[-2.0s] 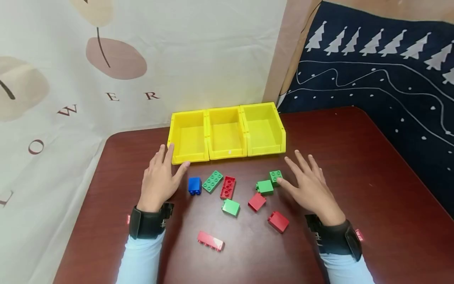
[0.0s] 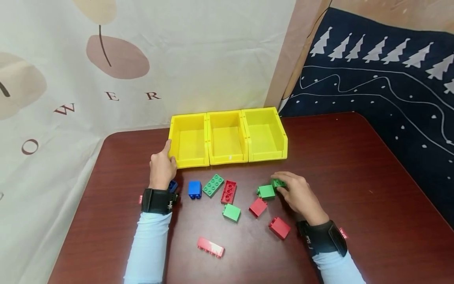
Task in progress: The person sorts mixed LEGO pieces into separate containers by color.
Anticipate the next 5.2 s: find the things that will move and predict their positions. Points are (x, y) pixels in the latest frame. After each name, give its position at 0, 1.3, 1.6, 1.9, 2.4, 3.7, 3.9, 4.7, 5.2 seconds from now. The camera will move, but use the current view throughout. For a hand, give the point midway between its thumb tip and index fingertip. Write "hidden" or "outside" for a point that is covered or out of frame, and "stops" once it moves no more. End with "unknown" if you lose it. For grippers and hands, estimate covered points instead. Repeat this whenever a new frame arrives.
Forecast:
green square brick: (278, 184) (267, 125) (265, 119) (260, 117) (254, 122) (252, 132) stops
right hand: (276, 184) (266, 124) (264, 118) (259, 116) (254, 120) (254, 131) (254, 132) (259, 129) (259, 155)

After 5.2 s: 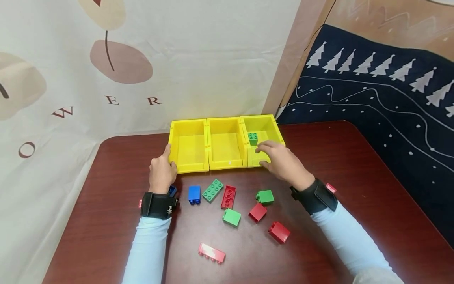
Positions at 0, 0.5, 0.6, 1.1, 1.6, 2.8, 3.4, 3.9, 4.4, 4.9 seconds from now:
green square brick: (265, 197) (265, 197) (265, 197) (264, 199) (264, 199) (257, 144) (255, 148) stops
right hand: (259, 160) (262, 189) (264, 195) (262, 204) (262, 204) (257, 145) (254, 148) (255, 148) (257, 146) (255, 158)

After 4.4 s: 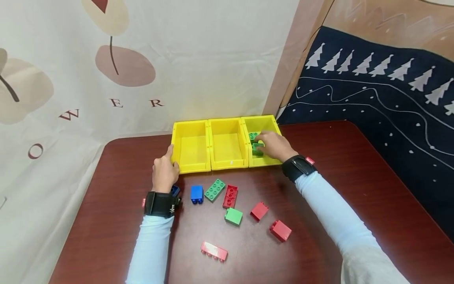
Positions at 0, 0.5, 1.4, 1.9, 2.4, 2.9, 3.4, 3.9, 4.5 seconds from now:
light green square brick: (233, 216) (233, 216) (232, 216) (231, 216) (234, 216) (247, 179) (262, 143) stops
right hand: (257, 146) (255, 157) (235, 221) (235, 224) (238, 221) (251, 188) (266, 146) (265, 142) (263, 145)

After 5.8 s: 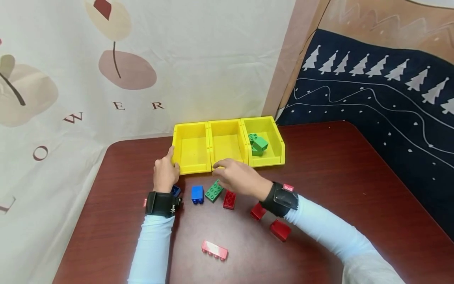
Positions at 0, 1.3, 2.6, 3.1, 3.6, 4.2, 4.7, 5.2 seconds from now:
long green eight-stud brick: (214, 191) (212, 192) (260, 134) stops
right hand: (216, 181) (215, 189) (262, 135) (261, 131) (262, 130) (260, 136) (268, 202) (279, 236)

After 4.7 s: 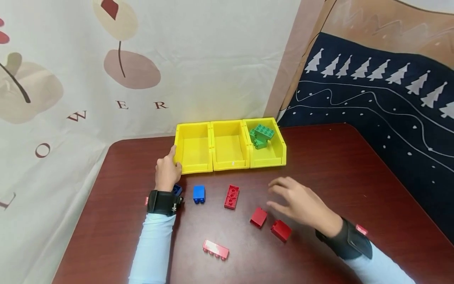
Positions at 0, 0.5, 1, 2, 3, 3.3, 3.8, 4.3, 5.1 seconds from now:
red square brick: (281, 230) (280, 232) (280, 230) (235, 150) (223, 150) stops
right hand: (271, 203) (281, 236) (279, 234) (232, 153) (223, 148) (223, 148) (222, 144) (232, 170) (252, 220)

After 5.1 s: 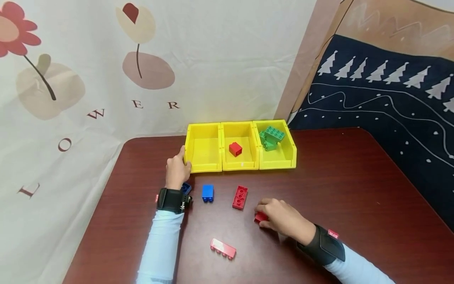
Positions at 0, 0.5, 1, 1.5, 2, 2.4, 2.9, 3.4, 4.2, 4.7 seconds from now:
red square brick: (261, 217) (261, 217) (254, 186) (239, 143) (233, 137) (234, 143) stops
right hand: (259, 222) (259, 220) (251, 191) (235, 146) (231, 137) (233, 144) (232, 143) (233, 149) (241, 206) (239, 201)

